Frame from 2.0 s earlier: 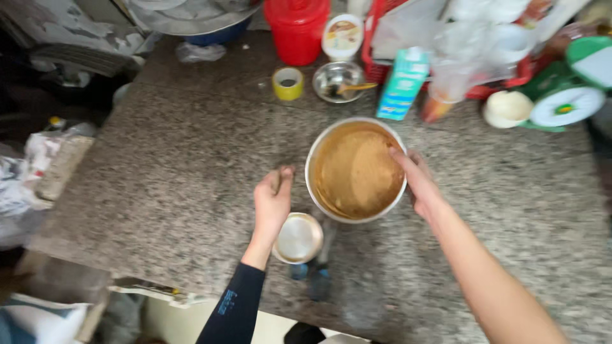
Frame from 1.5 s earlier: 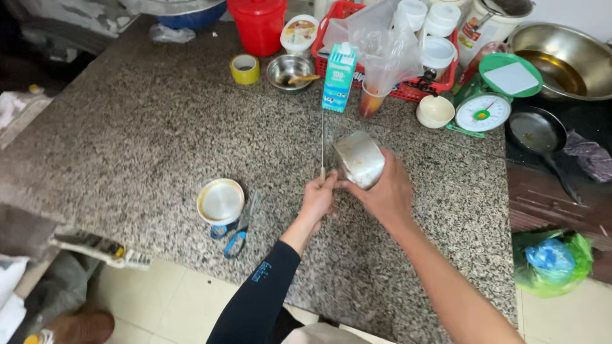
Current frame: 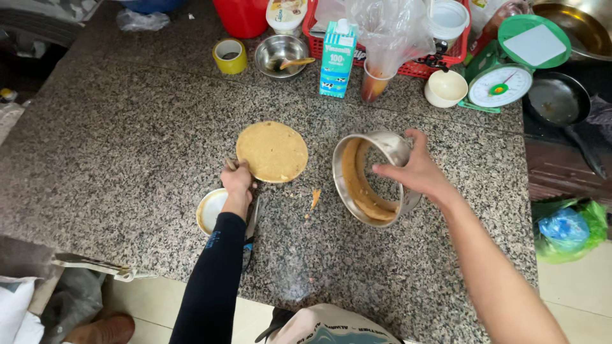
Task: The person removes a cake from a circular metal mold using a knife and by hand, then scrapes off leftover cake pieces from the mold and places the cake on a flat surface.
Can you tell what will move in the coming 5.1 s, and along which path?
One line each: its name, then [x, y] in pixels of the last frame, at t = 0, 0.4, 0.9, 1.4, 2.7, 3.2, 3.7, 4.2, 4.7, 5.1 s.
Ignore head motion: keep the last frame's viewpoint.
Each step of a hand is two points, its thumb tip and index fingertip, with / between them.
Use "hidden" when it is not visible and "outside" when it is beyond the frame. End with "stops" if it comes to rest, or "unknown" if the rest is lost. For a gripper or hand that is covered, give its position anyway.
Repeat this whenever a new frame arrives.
round metal cake mold: [375, 178] [368, 189] [376, 187] stops
small knife: [230, 165] [282, 189] [323, 189] [321, 178] [318, 176] [320, 198] [322, 164] [322, 177] [328, 194] [332, 197]
left hand: [245, 159]/[244, 161] [286, 192]/[280, 184] [311, 205]/[312, 211] [307, 200]/[321, 173] [299, 200]/[321, 173] [305, 209]/[328, 192] [299, 189]/[321, 164] [308, 193]/[326, 171] [316, 203]/[326, 187] [317, 208]/[326, 197]
right hand: [374, 166]/[408, 129] [372, 163]/[378, 140] [370, 153]/[374, 139] [360, 150]/[368, 137] [360, 153]/[368, 139] [360, 156]/[367, 143] [360, 155]/[368, 141] [362, 153]/[370, 140] [364, 151]/[372, 140] [366, 150]/[374, 139]

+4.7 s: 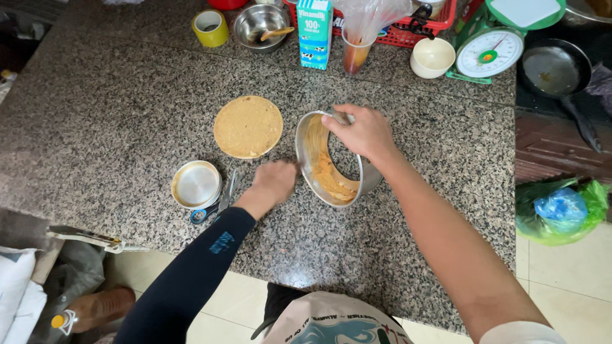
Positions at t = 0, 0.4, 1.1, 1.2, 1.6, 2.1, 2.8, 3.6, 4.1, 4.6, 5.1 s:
small knife: [299, 167] [303, 171] [305, 138] [304, 162] [307, 164] [301, 172] [302, 172] [292, 156] [290, 161] [284, 150] [290, 148]
left hand: [286, 177]/[298, 161] [287, 181]/[298, 171] [291, 160]/[298, 145] [292, 175]/[291, 172] [293, 178]/[295, 174] [286, 185]/[297, 176] [290, 185]/[289, 180] [272, 178]/[293, 158] [263, 179]/[287, 157] [262, 182]/[284, 156] [271, 177]/[290, 153]
right hand: [325, 120]/[338, 109] [327, 118]/[340, 109] [329, 117]/[343, 111] [329, 117]/[343, 111] [331, 117]/[344, 113] [332, 121]/[345, 113] [328, 132]/[344, 118] [331, 136]/[344, 117] stops

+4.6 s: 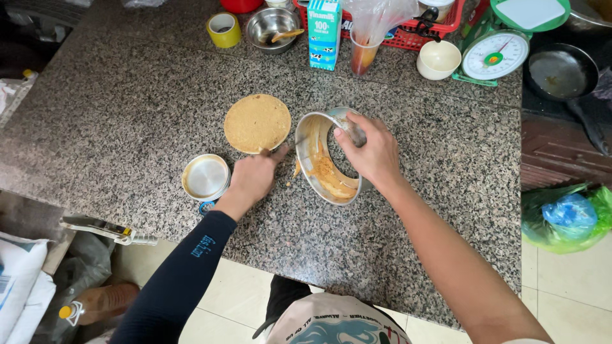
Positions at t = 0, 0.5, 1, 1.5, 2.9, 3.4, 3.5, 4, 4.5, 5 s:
small knife: [290, 146] [295, 145] [300, 167] [298, 170] [304, 156] [302, 159] [303, 150] [308, 158] [304, 144] [298, 168]
left hand: [267, 178]/[289, 152] [275, 172]/[295, 150] [288, 176]/[291, 169] [280, 192]/[293, 171] [291, 173]/[291, 168] [286, 177]/[289, 170] [286, 167]/[293, 156] [292, 184]/[291, 177] [289, 165]/[286, 161] [278, 183]/[293, 165]
right hand: [338, 133]/[350, 115] [336, 135]/[348, 117] [340, 134]/[354, 116] [342, 137]/[356, 120] [340, 145]/[353, 123] [347, 156]/[368, 128] [348, 158]/[371, 134] [349, 162]/[359, 118] [349, 162]/[355, 121] [351, 160]/[353, 121]

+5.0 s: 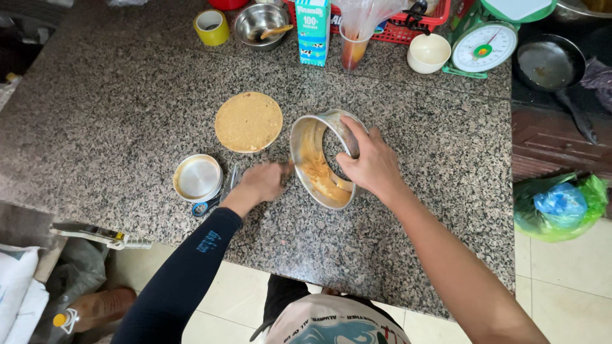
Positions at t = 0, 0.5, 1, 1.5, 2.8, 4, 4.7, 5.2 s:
small knife: [292, 166] [286, 143] [286, 172] [283, 157] [304, 138] [287, 156] [284, 153] [288, 136]
left hand: [272, 181]/[287, 163] [265, 174]/[285, 151] [266, 184]/[285, 161] [258, 181]/[282, 159] [282, 159]/[303, 132] [275, 173]/[292, 152] [267, 174]/[287, 154] [266, 160]/[285, 143]

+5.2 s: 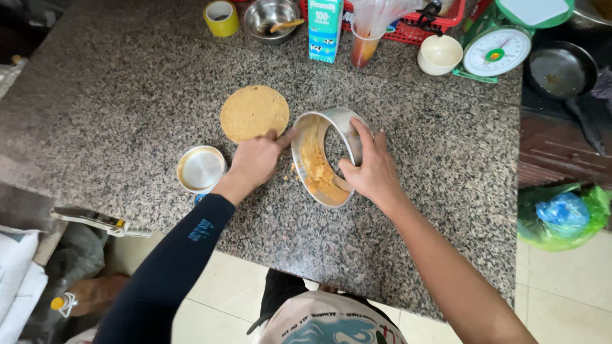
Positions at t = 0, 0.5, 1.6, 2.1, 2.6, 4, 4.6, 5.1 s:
round metal cake mold: [328, 156] [331, 157] [328, 154] [321, 154] [323, 154] [322, 172] [317, 158] [316, 153]
small knife: [294, 132] [291, 135] [282, 149] [282, 170] [286, 155] [297, 146] [289, 166] [293, 167]
left hand: [270, 155]/[290, 139] [267, 163]/[289, 139] [261, 176]/[283, 152] [262, 184]/[283, 167] [268, 178]/[288, 163] [284, 161]/[293, 137] [276, 187]/[278, 177] [282, 181]/[279, 175]
right hand: [346, 162]/[356, 118] [350, 161]/[359, 118] [348, 164]/[357, 119] [341, 165]/[349, 121] [339, 165]/[348, 120] [338, 152]/[351, 122] [330, 166]/[342, 114] [328, 166]/[342, 114]

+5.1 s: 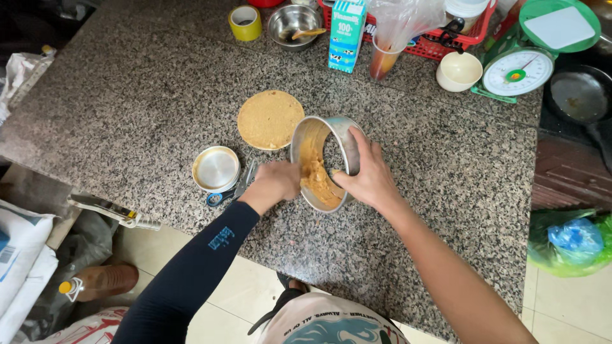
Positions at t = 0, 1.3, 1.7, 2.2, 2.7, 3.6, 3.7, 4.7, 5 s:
small knife: [303, 174] [306, 178] [308, 179] [307, 146] [303, 171] [297, 178] [290, 140] [294, 183] [281, 166]
left hand: [291, 187]/[289, 181] [290, 191]/[289, 181] [295, 191]/[293, 179] [292, 169]/[290, 170] [289, 183]/[291, 176] [279, 187]/[295, 175] [273, 171]/[286, 153] [273, 191]/[289, 179] [264, 180]/[287, 160]
right hand: [338, 176]/[356, 125] [338, 141]/[346, 117] [331, 137]/[342, 116] [331, 136]/[343, 117] [335, 139]/[342, 116] [343, 169]/[351, 122] stops

